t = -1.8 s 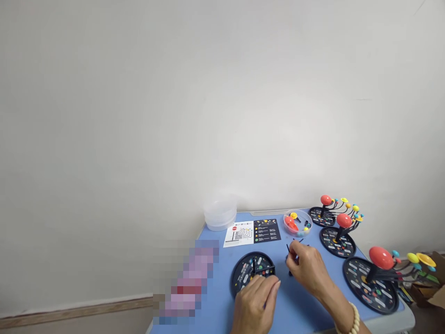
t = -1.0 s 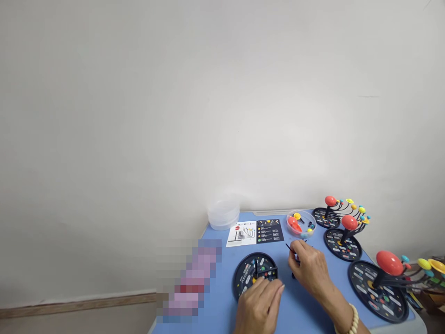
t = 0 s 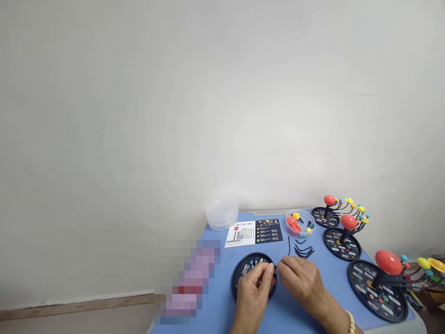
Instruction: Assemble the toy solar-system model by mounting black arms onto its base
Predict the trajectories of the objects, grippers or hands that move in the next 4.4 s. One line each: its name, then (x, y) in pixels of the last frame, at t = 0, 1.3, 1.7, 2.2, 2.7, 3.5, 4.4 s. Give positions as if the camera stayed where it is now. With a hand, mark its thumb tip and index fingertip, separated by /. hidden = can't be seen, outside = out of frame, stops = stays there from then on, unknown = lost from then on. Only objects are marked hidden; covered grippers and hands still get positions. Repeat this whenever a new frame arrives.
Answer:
long curved black rod: (277, 266) (290, 262) (289, 261) (289, 260) (292, 253) (291, 254) (290, 258)
left hand: (273, 264)/(275, 282) (264, 274)/(273, 272) (261, 276)/(270, 275) (267, 271)/(273, 269) (271, 263)/(277, 260) (271, 263)/(278, 260) (271, 266)/(279, 269)
right hand: (284, 267)/(278, 275) (288, 262)/(290, 260) (287, 262)/(289, 261) (286, 260)/(290, 259) (287, 252)/(292, 254) (286, 254)/(290, 258) (282, 260)/(285, 265)

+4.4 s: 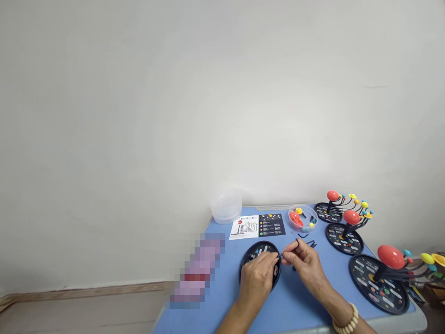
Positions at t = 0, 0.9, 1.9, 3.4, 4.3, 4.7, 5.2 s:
round black model base: (260, 265) (254, 273) (253, 273) (256, 276) stops
straight black arm with ring: hidden (301, 257) (296, 254) (267, 257) (263, 254) (263, 261) (262, 267)
left hand: (273, 257)/(281, 260) (262, 264)/(270, 267) (259, 279)/(266, 278) (255, 261)/(260, 254) (256, 261)/(259, 251) (257, 266)/(261, 264) (261, 273)/(264, 267)
right hand: (283, 251)/(287, 257) (312, 233)/(311, 228) (305, 256)/(301, 262) (282, 258)/(271, 260) (277, 252)/(267, 261) (277, 260)/(267, 268) (277, 273)/(265, 271)

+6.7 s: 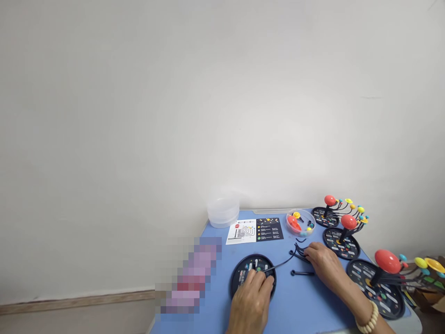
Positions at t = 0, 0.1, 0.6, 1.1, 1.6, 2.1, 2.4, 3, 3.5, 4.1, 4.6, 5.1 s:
shorter curved black rod: (303, 254) (304, 254) (303, 255) (313, 267) (285, 286) (291, 281) (293, 283) (300, 284) (300, 272) (292, 284) (288, 284) (286, 282)
left hand: (265, 282)/(274, 284) (265, 282)/(274, 284) (265, 281)/(274, 283) (264, 281)/(273, 286) (267, 280)/(276, 282) (266, 280)/(275, 285) (267, 281)/(275, 285) (268, 281)/(276, 284) (269, 281)/(276, 285) (269, 281)/(276, 284) (271, 280)/(276, 284) (273, 279)/(278, 283)
right hand: (310, 254)/(307, 262) (310, 254)/(307, 263) (312, 254)/(309, 263) (321, 274)/(317, 279) (290, 292)/(280, 291) (290, 283)/(285, 278) (293, 283)/(288, 282) (301, 274)/(296, 268) (301, 274)/(297, 261) (296, 282)/(298, 281) (287, 283)/(291, 285) (283, 281)/(288, 283)

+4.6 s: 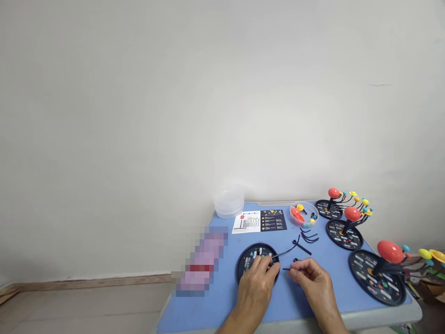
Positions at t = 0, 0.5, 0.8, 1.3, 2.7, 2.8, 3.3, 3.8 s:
left hand: (274, 265)/(279, 270) (276, 265)/(281, 269) (276, 265)/(281, 271) (275, 265)/(279, 274) (276, 267)/(278, 277) (276, 268)/(278, 277) (271, 266)/(278, 266) (265, 267)/(274, 273)
right hand: (289, 268)/(293, 271) (286, 267)/(290, 269) (285, 267)/(290, 270) (285, 270)/(281, 271) (284, 269)/(284, 278) (284, 269)/(284, 278) (282, 269)/(279, 272) (282, 267)/(279, 275)

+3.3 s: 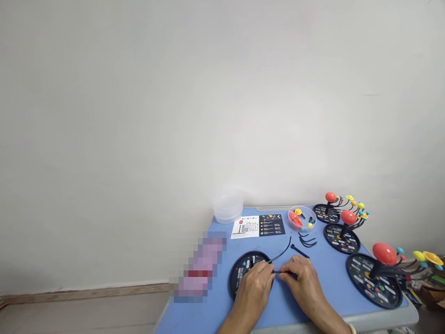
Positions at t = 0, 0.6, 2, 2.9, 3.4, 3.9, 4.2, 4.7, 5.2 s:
shorter curved black rod: (284, 272) (284, 274) (287, 272) (287, 272) (285, 269) (273, 268) (274, 270) hidden hidden
left hand: (269, 271)/(277, 271) (264, 272)/(273, 278) (267, 272)/(276, 274) (269, 271)/(275, 266) (254, 279)/(255, 273) unknown
right hand: (281, 274)/(278, 277) (281, 272)/(278, 280) (289, 273)/(286, 261) (305, 256)/(295, 253) (289, 276)/(283, 279) (282, 268)/(274, 271) (284, 261)/(277, 274) (276, 262)/(274, 277) (277, 262)/(277, 275)

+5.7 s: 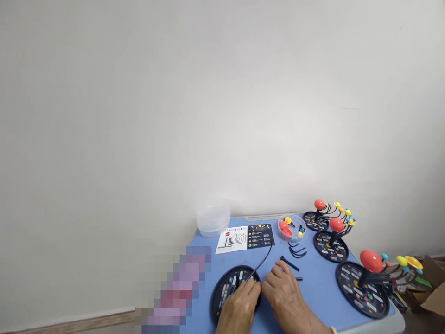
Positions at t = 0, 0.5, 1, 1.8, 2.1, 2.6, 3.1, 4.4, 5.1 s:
shorter curved black rod: hidden hidden hidden hidden hidden (276, 285) (270, 285) (280, 295) (268, 304)
left hand: (250, 288)/(259, 302) (252, 289)/(260, 302) (253, 290)/(260, 306) (255, 292)/(261, 308) (257, 290)/(263, 307) (257, 284)/(261, 296) (259, 285)/(264, 289) (261, 296)/(266, 308) (262, 299)/(267, 313)
right hand: (265, 281)/(266, 296) (272, 285)/(266, 299) (272, 287)/(269, 301) (272, 287)/(271, 304) (275, 287)/(272, 303) (286, 279)/(284, 292) (274, 277)/(277, 294) (280, 299)/(283, 279) (269, 307)/(268, 310)

